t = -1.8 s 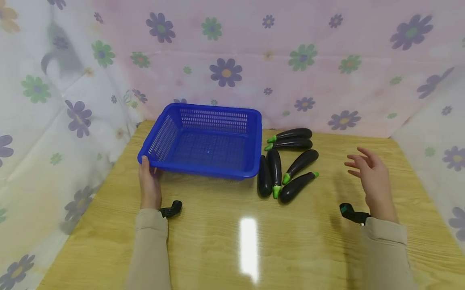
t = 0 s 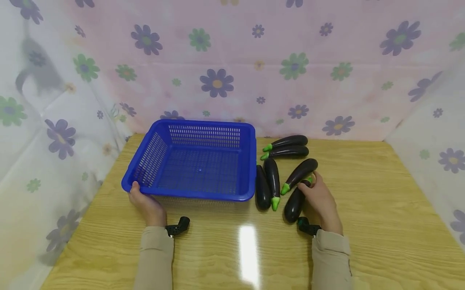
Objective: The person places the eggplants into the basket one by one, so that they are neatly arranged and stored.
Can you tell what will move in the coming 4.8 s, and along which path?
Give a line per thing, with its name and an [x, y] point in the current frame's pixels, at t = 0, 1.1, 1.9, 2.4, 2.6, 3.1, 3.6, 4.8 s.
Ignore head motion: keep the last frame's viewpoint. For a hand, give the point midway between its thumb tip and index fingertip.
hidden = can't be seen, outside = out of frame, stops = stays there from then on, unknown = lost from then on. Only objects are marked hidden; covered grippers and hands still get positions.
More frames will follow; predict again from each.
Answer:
dark purple eggplant with green stem: [296, 201] [307, 197] [292, 171] [284, 159] [279, 156] [267, 152] [254, 150] [233, 155]
right hand: [313, 175] [324, 178] [318, 167] [310, 166] [307, 166] [295, 162] [280, 163] [259, 167]

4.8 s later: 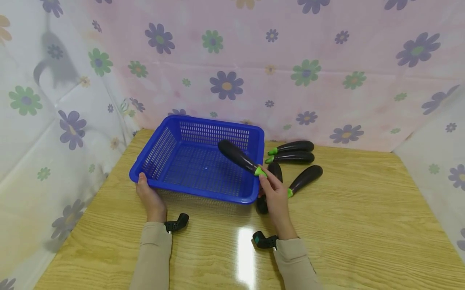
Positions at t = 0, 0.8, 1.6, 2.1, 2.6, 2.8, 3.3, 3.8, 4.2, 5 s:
dark purple eggplant with green stem: [239, 157] [212, 187] stops
dark purple eggplant with green stem: [278, 177] [278, 177] [278, 177] [274, 188] [266, 181] stops
right hand: [265, 171] [262, 173] [274, 172] [279, 173] [270, 179] [269, 179] [273, 177] [268, 178] [268, 178] [272, 175]

